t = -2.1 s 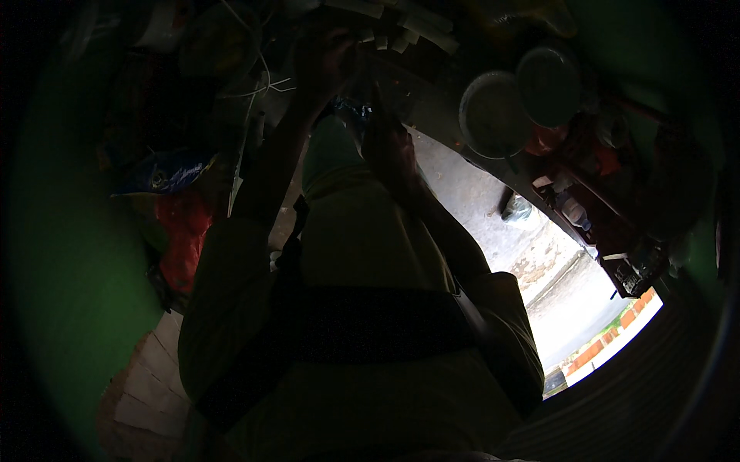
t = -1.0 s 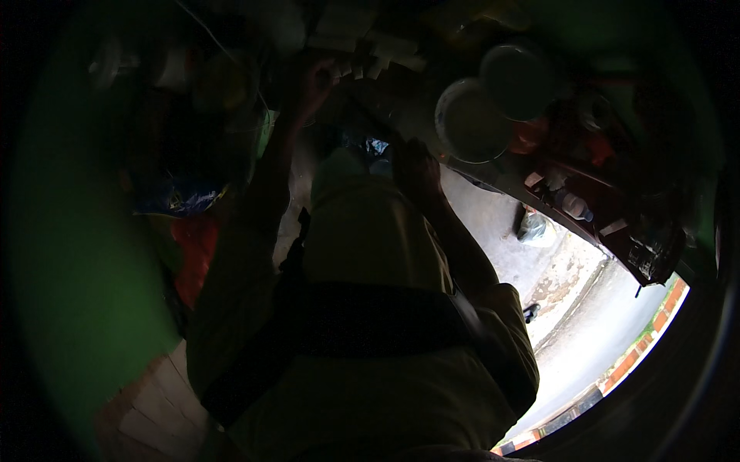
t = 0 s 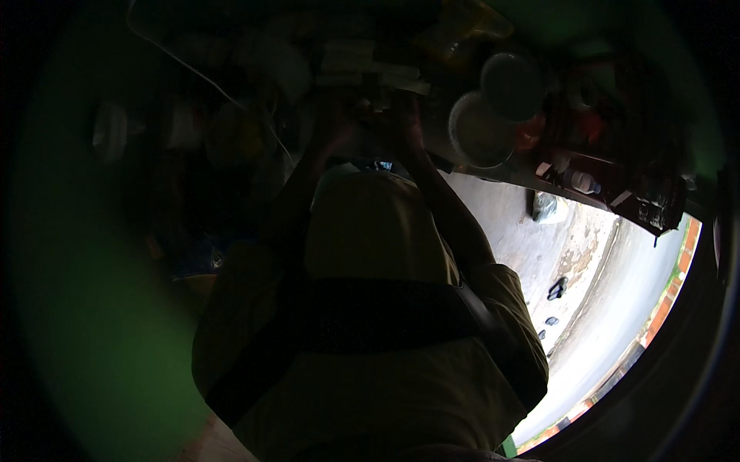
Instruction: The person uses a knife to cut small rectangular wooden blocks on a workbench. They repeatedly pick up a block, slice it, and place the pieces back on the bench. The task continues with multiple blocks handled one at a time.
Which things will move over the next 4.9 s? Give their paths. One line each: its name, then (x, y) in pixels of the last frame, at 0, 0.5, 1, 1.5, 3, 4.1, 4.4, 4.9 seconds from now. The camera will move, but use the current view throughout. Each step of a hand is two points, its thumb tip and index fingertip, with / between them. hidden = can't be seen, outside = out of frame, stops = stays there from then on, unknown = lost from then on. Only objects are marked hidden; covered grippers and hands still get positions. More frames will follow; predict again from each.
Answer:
dark kitchen knife: (409, 145) (429, 156) stops
bunch of small pale cut pieces: (370, 103) (365, 108) (359, 107) (371, 109) (392, 107) (405, 102) (399, 98) (427, 102)
left hand: (360, 108)/(355, 100) (347, 116)/(354, 93) (351, 108)/(353, 87) (357, 94)/(360, 91) (395, 115)/(391, 101) (409, 111)/(400, 105) (382, 104)/(381, 99) (375, 81)/(371, 88)
right hand: (364, 115)/(383, 89) (367, 113)/(380, 88) (368, 111)/(374, 92) (375, 112)/(392, 92) (417, 102)/(416, 92) (440, 110)/(448, 100) (396, 107)/(410, 100) (445, 114)/(454, 111)

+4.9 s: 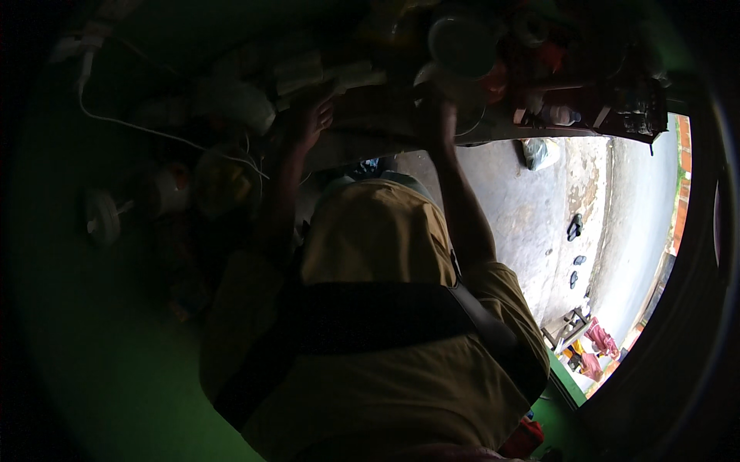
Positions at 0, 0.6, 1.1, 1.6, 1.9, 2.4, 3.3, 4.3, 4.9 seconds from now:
dark kitchen knife: (406, 141) (406, 141) (406, 141) (406, 141) (406, 141) (406, 141) (368, 136) (369, 141) (385, 147)
bunch of small pale cut pieces: (384, 91) (421, 85) (410, 83) (425, 68) (415, 56) hidden hidden hidden hidden
left hand: (330, 88)/(329, 96) (427, 77)/(418, 83) (406, 34)/(426, 55) (407, 37)/(422, 50) (392, 23)/(410, 38) (394, 14)/(409, 32) (306, 105)/(299, 95) (304, 66)/(299, 51) (295, 61)/(293, 55)
right hand: (408, 96)/(415, 90) (432, 88)/(438, 88) (460, 76)/(474, 58) (433, 87)/(434, 70) (466, 66)/(476, 58) (480, 62)/(491, 52) (398, 156)/(396, 137) (404, 158)/(400, 144) (415, 164)/(414, 154)

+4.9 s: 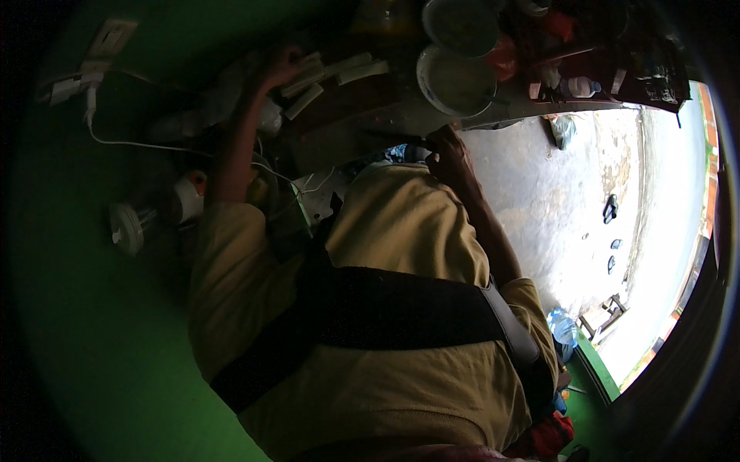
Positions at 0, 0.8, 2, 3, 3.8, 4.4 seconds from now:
dark kitchen knife: (399, 136) (419, 130) (382, 134) (386, 143) (375, 143) (383, 141)
long pale rectangular block: (305, 62) (306, 45) (337, 92) (326, 101) (321, 105) (319, 104)
left hand: (303, 60)/(300, 55) (294, 50)/(292, 41) (351, 119)/(342, 104) (344, 120)/(335, 110) (343, 123)/(336, 111) (342, 122)/(327, 110)
right hand: (433, 152)/(430, 141) (437, 151)/(431, 136) (406, 165)/(380, 131) (402, 170)/(382, 135) (396, 173)/(374, 135) (396, 172)/(379, 136)

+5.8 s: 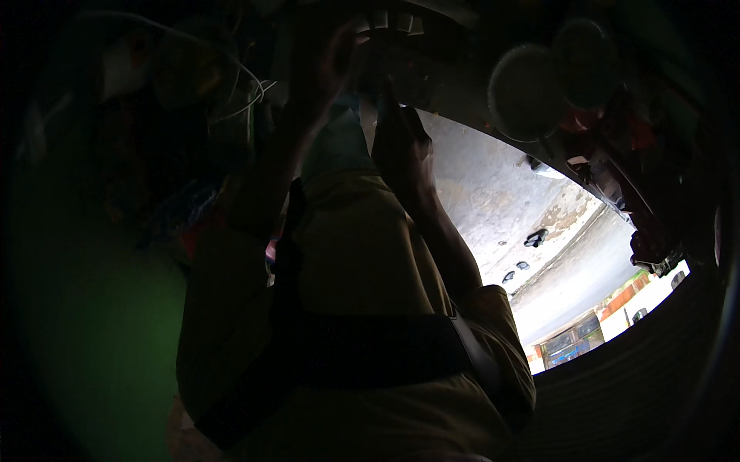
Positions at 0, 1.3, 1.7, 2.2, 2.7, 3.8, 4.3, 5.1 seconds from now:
dark kitchen knife: (387, 92) (375, 83) (386, 71) (430, 98) (444, 98) (441, 101) (449, 103) (376, 145)
clear plastic bag with pale contents: hidden hidden outside outside outside outside outside (224, 233)
left hand: (359, 40)/(356, 24) (342, 35)/(342, 16) (354, 28)/(351, 13) outside outside outside outside (202, 270)/(193, 249)
right hand: (384, 125)/(387, 79) (374, 122)/(378, 72) (388, 118)/(393, 75) (422, 130)/(449, 103) (434, 136)/(454, 115) (440, 129)/(469, 102) (452, 128)/(466, 106) (390, 171)/(386, 154)

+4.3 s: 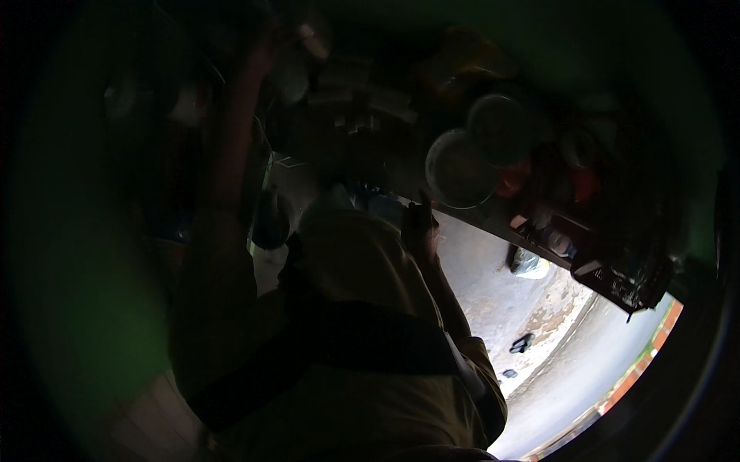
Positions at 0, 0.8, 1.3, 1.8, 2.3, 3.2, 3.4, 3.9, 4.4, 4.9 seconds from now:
dark kitchen knife: (407, 191) (348, 222) (325, 275) (326, 277) (364, 286) (438, 305) (403, 326) (394, 281) (380, 232) (396, 161)
clear plastic bag with pale contents: (295, 64) (218, 250) (230, 360) (284, 412) (303, 415) (295, 389) (294, 395) hidden hidden hidden
left hand: (267, 25)/(279, 18) (190, 279)/(189, 260) (231, 389)/(227, 381) (272, 428)/(274, 424) (296, 411)/(300, 410) (300, 380)/(303, 380) (299, 374)/(301, 374) (312, 355)/(315, 357) (312, 267)/(318, 267) (347, 140)/(328, 115)
right hand: (410, 212)/(420, 192) (358, 247)/(356, 230) (339, 289)/(331, 275) (343, 290)/(335, 278) (374, 302)/(374, 291) (443, 319)/(440, 312) (404, 332)/(407, 326) (393, 298)/(398, 288) (381, 258)/(382, 243) (396, 192)/(396, 180)

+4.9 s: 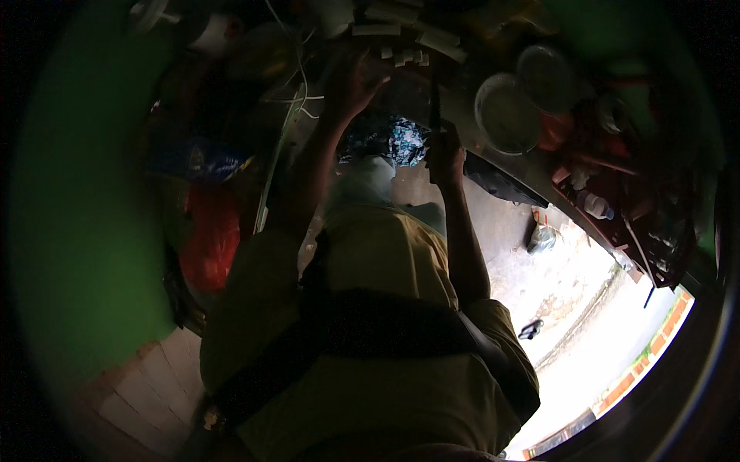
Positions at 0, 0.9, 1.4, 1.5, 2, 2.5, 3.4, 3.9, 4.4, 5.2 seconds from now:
dark kitchen knife: (435, 106) (451, 108) (423, 98) (419, 94) (417, 87) (425, 89) (485, 139) (480, 174) (496, 182) (467, 190)
bunch of small pale cut pieces: (405, 55) (405, 56) (398, 54) (398, 55) (403, 52) (408, 44) (479, 48) hidden hidden hidden
left hand: (386, 78)/(367, 51) (400, 74)/(394, 45) (401, 69)/(395, 45) (404, 70)/(398, 46) (402, 60)/(399, 44) (406, 45)/(404, 43) (474, 49)/(472, 43) (408, 61)/(406, 50) (422, 48)/(412, 43) (389, 68)/(370, 56)
right hand: (433, 137)/(433, 127) (465, 127)/(458, 125) (436, 123)/(430, 111) (431, 126)/(426, 112) (426, 112)/(424, 105) (440, 112)/(433, 108) (489, 177)/(483, 163) (487, 210)/(485, 202) (497, 214)/(493, 210) (479, 224)/(476, 216)

